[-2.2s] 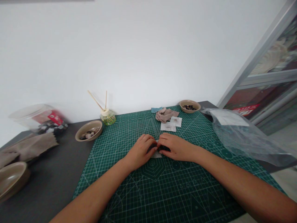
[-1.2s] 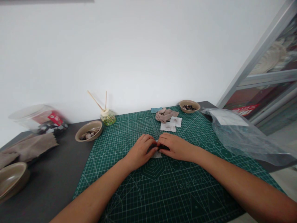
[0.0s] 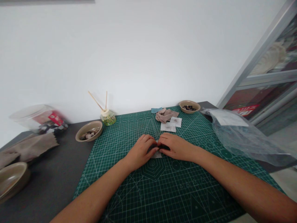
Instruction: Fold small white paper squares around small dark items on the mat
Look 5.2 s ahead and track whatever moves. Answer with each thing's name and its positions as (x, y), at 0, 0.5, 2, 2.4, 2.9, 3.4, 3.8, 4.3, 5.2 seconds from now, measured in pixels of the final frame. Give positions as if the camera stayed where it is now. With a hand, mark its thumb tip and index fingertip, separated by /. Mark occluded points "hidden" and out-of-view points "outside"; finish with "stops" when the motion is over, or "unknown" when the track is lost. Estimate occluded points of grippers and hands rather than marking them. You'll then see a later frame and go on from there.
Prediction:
left hand: (158, 148)/(159, 147) (157, 149)/(158, 147) (157, 149)/(158, 148) (156, 148)/(158, 147) (157, 149)/(158, 148) (157, 148)/(159, 147) (157, 149)/(158, 147) (156, 149)/(159, 146) (151, 148)/(157, 143)
right hand: (160, 151)/(159, 149) (160, 152)/(160, 151) (161, 152)/(159, 151) (162, 151)/(161, 151) (161, 151)/(160, 151) (161, 151)/(158, 148) (161, 148)/(158, 149) (161, 143)/(158, 146) (161, 148)/(158, 147)

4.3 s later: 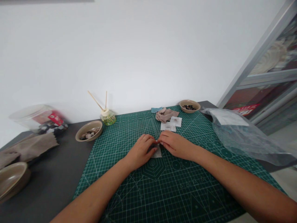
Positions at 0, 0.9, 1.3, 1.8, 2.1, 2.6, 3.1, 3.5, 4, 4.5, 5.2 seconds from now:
smudged white paper square: (155, 151) (155, 151) (155, 150) (155, 151) (155, 151) (154, 151) (155, 151) (155, 151) (153, 149) (138, 132) (135, 133)
smudged white paper square: (168, 126) (168, 126) (168, 126) (168, 126) (168, 126) (168, 126) (168, 126) (168, 126) (167, 127) (166, 128) (162, 143)
small dark button-like piece: (158, 142) (157, 144) (158, 145) (156, 147) (157, 147) (156, 146) (157, 147) (157, 148) (168, 127) (166, 129) (162, 130)
left hand: (156, 148)/(159, 146) (151, 148)/(157, 143) (148, 148)/(157, 141) (148, 147)/(156, 139) (148, 147)/(156, 138) (149, 148)/(156, 140) (148, 148)/(157, 140) (149, 147)/(157, 140) (152, 160)/(160, 144) (137, 135)/(141, 126) (159, 154)/(164, 147)
right hand: (161, 143)/(158, 145) (161, 147)/(158, 146) (160, 149)/(158, 146) (159, 151)/(155, 149) (160, 150)/(157, 150) (159, 149)/(157, 150) (160, 149)/(157, 150) (159, 151)/(157, 151) (169, 128)/(168, 127) (168, 132)/(165, 129) (164, 133)/(162, 129)

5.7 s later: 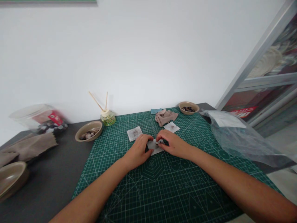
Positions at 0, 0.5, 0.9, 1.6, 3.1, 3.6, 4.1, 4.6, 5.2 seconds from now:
small dark button-like piece: (158, 142) (158, 143) (158, 144) (158, 144) (158, 146) (155, 148) (158, 145) (157, 147) (157, 147)
right hand: (160, 144)/(158, 143) (160, 144)/(158, 145) (161, 145)/(158, 146) (160, 146)/(158, 147) (159, 149)/(156, 147) (158, 150)/(155, 149) (159, 147)/(155, 146) (159, 149)/(155, 149) (160, 149)/(156, 149)

